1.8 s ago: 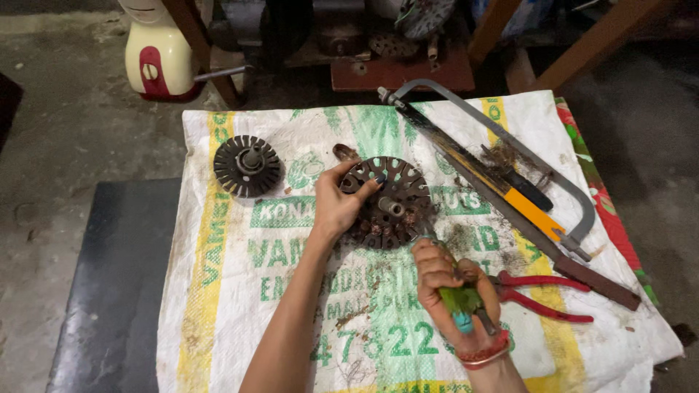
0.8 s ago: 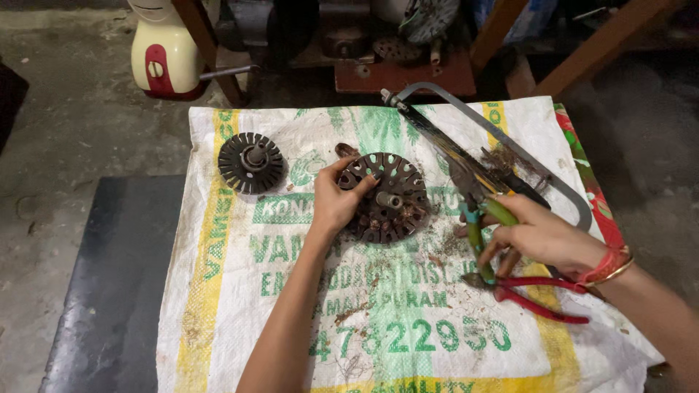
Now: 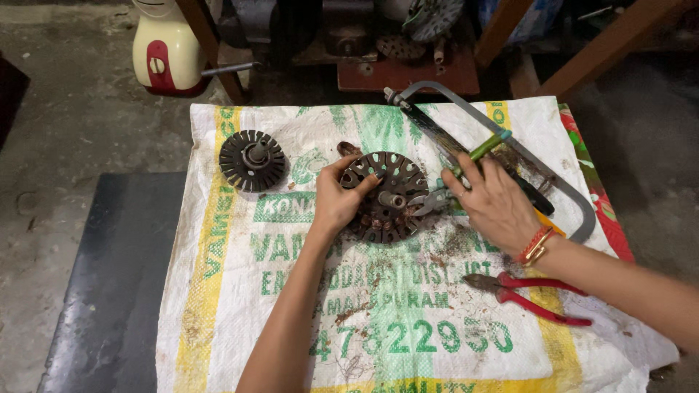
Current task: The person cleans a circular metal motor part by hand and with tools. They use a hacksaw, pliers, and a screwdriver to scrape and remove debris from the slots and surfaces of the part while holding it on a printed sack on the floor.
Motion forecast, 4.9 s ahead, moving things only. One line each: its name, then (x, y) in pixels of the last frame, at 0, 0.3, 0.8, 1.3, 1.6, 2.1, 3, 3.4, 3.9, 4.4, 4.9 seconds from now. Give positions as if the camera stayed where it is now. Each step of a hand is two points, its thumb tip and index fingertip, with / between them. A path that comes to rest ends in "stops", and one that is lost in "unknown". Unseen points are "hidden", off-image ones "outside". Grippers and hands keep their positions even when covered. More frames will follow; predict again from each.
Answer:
green-handled pliers: (454, 190) (458, 212) (456, 246) (429, 265) (431, 263) (524, 259) (453, 169) (438, 158) (465, 205) (440, 260) (427, 261)
right hand: (479, 191)/(450, 168) (477, 228)/(473, 206) (464, 258)/(461, 261) (439, 257)/(423, 246) (440, 254)/(430, 240) (515, 271)/(519, 224) (467, 199)/(427, 166) (462, 198)/(424, 166) (471, 217)/(478, 211) (444, 265)/(435, 258) (431, 260)/(421, 245)

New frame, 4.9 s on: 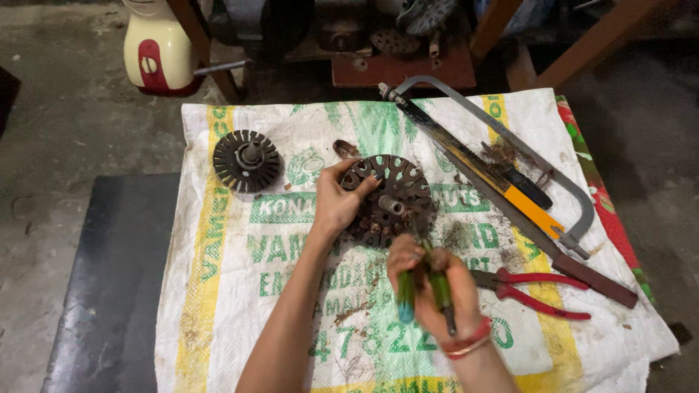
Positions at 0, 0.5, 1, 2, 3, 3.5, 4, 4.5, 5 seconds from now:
green-handled pliers: (421, 267) (490, 227) (442, 189) (489, 249) (477, 251) stops
gray hacksaw with orange blade: (490, 172) (490, 172) (490, 172) (490, 172) (490, 182) (424, 170) (416, 172) (411, 176) (407, 184)
left hand: (376, 180)/(367, 164) (376, 179)/(365, 163) (376, 180)/(365, 164) (376, 180)/(368, 165) (363, 170)/(359, 154) (357, 173)/(352, 149) stops
right hand: (428, 257)/(418, 242) (498, 251)/(483, 239) (469, 190)/(455, 162) (491, 257)/(487, 246) (553, 181)/(547, 176) (499, 189)/(495, 178) (485, 206)/(488, 185) (478, 210)/(481, 190) (472, 217)/(480, 196)

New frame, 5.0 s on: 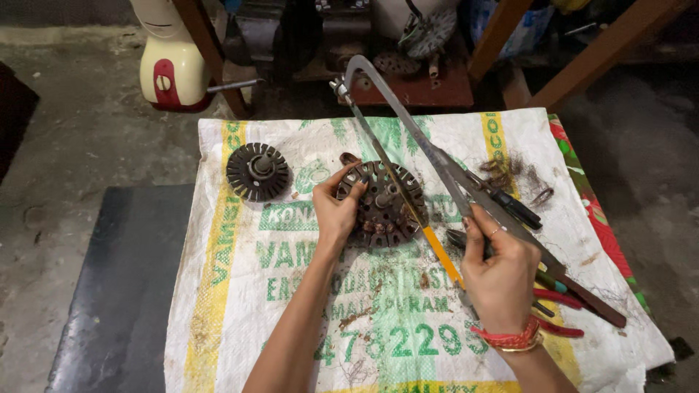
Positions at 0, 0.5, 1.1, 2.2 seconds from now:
gray hacksaw with orange blade: (411, 192) (413, 194) (409, 190) (425, 209)
right hand: (471, 226)/(478, 207) (471, 220)/(477, 202) (468, 226)/(473, 206) (491, 251)/(497, 230)

